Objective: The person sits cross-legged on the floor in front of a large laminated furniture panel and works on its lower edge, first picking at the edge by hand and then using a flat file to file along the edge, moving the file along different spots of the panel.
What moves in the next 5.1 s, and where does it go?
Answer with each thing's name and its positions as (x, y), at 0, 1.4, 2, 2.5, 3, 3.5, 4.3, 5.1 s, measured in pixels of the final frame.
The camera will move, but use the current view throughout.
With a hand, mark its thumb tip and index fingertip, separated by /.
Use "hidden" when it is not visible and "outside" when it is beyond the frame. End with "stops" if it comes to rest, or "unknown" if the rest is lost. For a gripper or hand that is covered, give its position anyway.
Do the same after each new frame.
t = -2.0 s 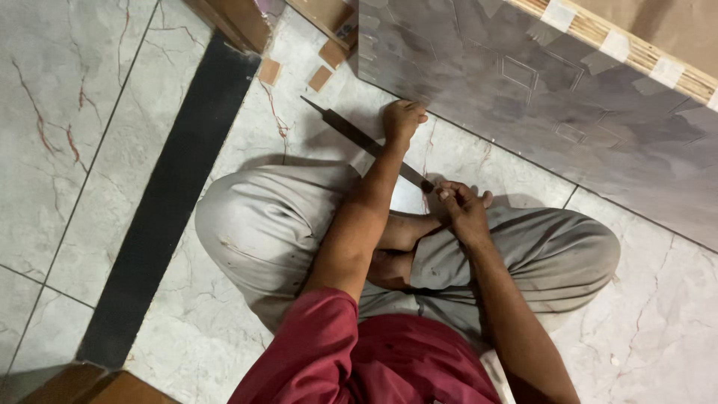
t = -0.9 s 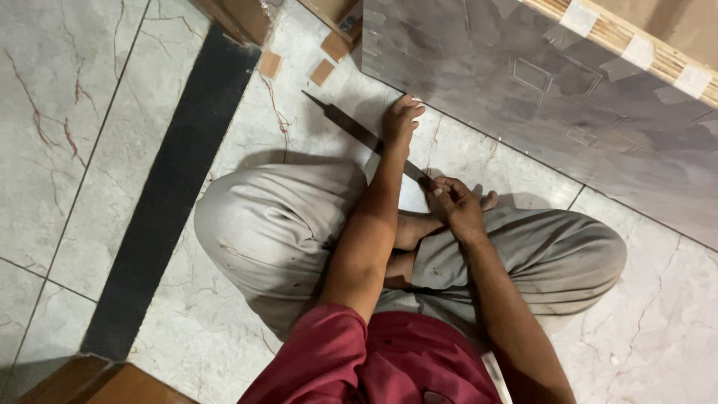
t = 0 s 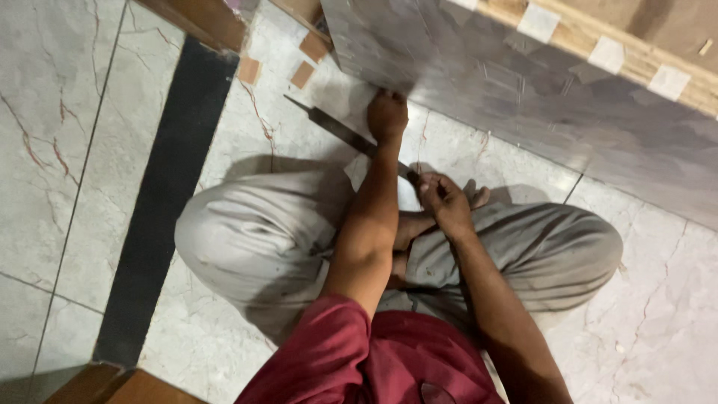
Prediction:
crumpled white masking tape wad: hidden (528, 181) (515, 171) (509, 154) (515, 151) (539, 177) (522, 158) (515, 151)
left hand: (400, 87)/(397, 90) (505, 133)/(500, 133) (505, 139)/(505, 138) (484, 138)/(486, 146) (484, 154)/(484, 152) (533, 153)/(524, 160) (504, 154)/(499, 159) (459, 119)/(458, 117)
right hand: (425, 186)/(422, 181) (533, 167)/(523, 156) (515, 157)/(516, 147) (492, 135)/(485, 135) (516, 138)/(510, 142) (543, 171)/(551, 171) (511, 141)/(516, 140) (514, 132)/(518, 140)

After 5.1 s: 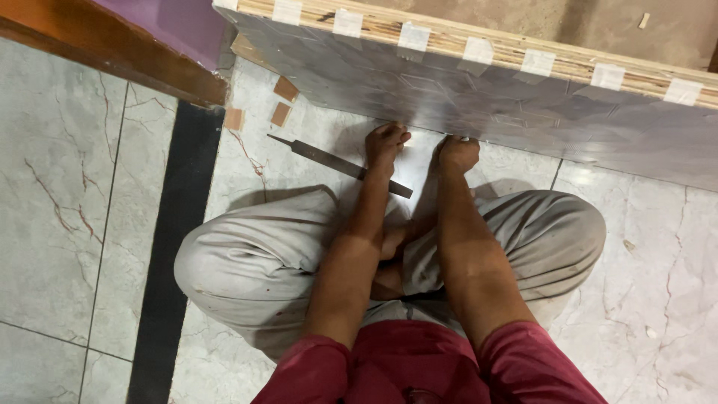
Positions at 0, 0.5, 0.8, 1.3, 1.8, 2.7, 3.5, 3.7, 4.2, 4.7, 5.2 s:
crumpled white masking tape wad: (464, 139) (463, 138) (465, 138) (463, 137) (464, 137) (462, 134) (494, 197) (560, 212) (582, 220) (549, 204) (523, 166)
left hand: (405, 120)/(406, 118) (407, 116)/(407, 119) (403, 119)/(402, 117) (402, 116)/(400, 113) (405, 118)/(408, 119) (389, 115)/(386, 117) (473, 206)/(478, 193) (493, 208)/(494, 199) (529, 159)/(527, 163) (514, 159)/(513, 164) (506, 167)/(504, 165)
right hand: (458, 122)/(466, 129) (458, 123)/(463, 125) (458, 127)/(465, 135) (454, 122)/(464, 130) (456, 120)/(465, 132) (461, 118)/(464, 128) (491, 187)/(478, 183) (554, 216)/(559, 208) (573, 214)/(565, 220) (548, 199)/(538, 199) (517, 160)/(513, 153)

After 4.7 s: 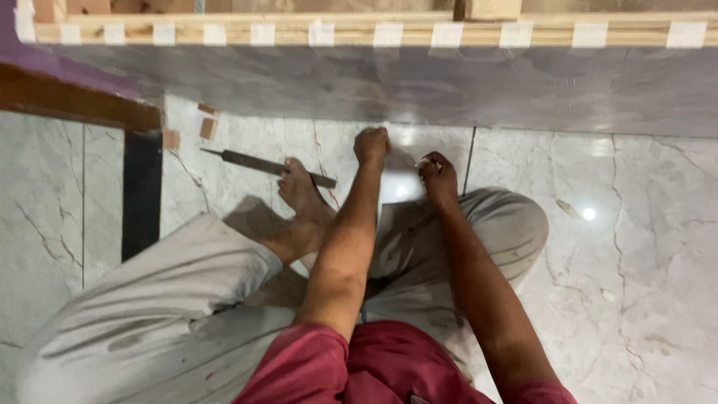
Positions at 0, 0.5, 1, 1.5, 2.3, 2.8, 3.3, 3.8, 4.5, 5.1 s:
crumpled white masking tape wad: (427, 163) (398, 131) (392, 126) (406, 131) (440, 138) (441, 137) (439, 133) stops
left hand: (388, 126)/(389, 130) (382, 135)/(384, 134) (374, 139)/(380, 139) (368, 153)/(369, 151) (418, 112)/(419, 123) (413, 118)/(415, 121) (420, 112)/(422, 118) (416, 122)/(417, 119) (409, 114)/(410, 118) (411, 118)/(414, 121)
right hand: (423, 158)/(418, 161) (388, 126)/(389, 120) (376, 117)/(380, 117) (400, 118)/(402, 121) (441, 128)/(439, 132) (440, 132)/(439, 129) stops

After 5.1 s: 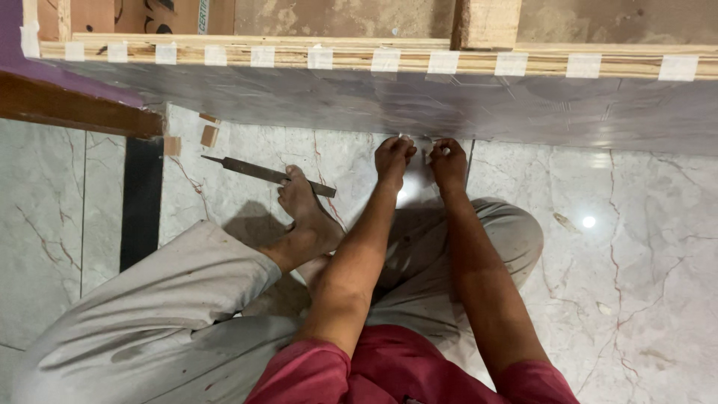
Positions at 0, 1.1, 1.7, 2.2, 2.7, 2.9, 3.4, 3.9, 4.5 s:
crumpled white masking tape wad: (433, 149) (468, 145) stops
left hand: (409, 132)/(412, 136) (441, 131)/(440, 137) (441, 137)/(441, 136) (440, 134)/(438, 134) (435, 130)/(439, 133) (435, 132)/(439, 132) (438, 131)/(440, 133) (434, 134)/(439, 133) (432, 129)/(434, 135)
right hand: (434, 145)/(433, 143) (463, 145)/(466, 143) (464, 144)/(465, 143) (465, 143)/(466, 144) (465, 141)/(465, 140) stops

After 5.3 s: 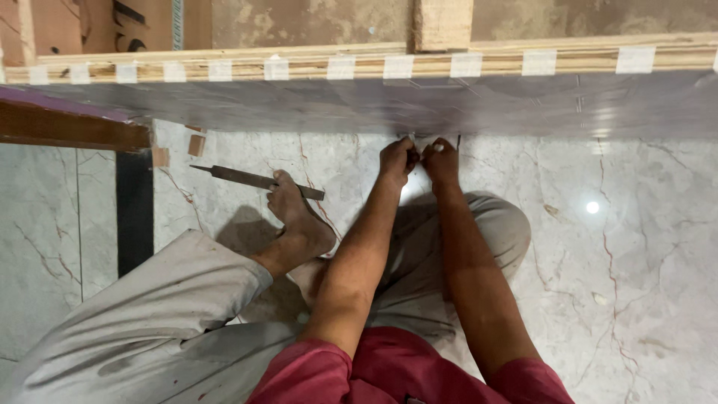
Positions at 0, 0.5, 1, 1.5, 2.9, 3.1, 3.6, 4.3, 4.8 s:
crumpled white masking tape wad: (430, 146) (425, 139) (438, 143) (432, 145) (454, 151) (439, 163) (415, 168) (445, 148) (421, 175)
left hand: (415, 136)/(415, 142) (410, 142)/(412, 142) (415, 125)/(417, 130) (414, 142)/(413, 149) (419, 157)/(429, 156) (426, 156)/(431, 154) (413, 163)/(418, 162) (406, 171)/(409, 172) (424, 179)/(433, 160)
right hand: (426, 140)/(426, 142) (421, 135)/(430, 132) (435, 136)/(431, 137) (431, 133)/(428, 133) (451, 150)/(450, 137) (444, 154)/(440, 152) (409, 168)/(419, 152) (443, 138)/(446, 132) (426, 161)/(419, 148)

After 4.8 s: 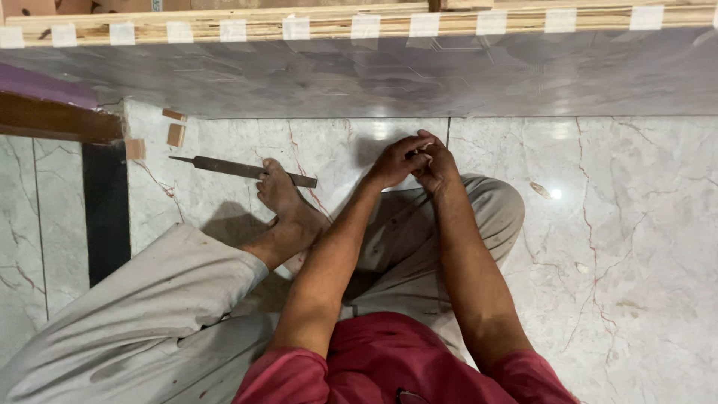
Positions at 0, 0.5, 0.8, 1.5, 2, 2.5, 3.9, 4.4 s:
crumpled white masking tape wad: (422, 153) (399, 142) (396, 147) (391, 159) (393, 159) (391, 157) (385, 153) (401, 143)
left hand: (427, 156)/(434, 137) (401, 139)/(411, 138) (430, 157)/(435, 144) (398, 155)/(394, 145) (399, 158)/(395, 152) (399, 155)/(394, 152) (393, 149)/(392, 149) (411, 136)/(412, 138)
right hand: (426, 139)/(419, 127) (403, 138)/(402, 123) (458, 127)/(426, 123) (450, 111)/(447, 116) (447, 115)/(454, 116) (448, 110)/(449, 114) (452, 115)/(456, 118) (415, 136)/(424, 141)

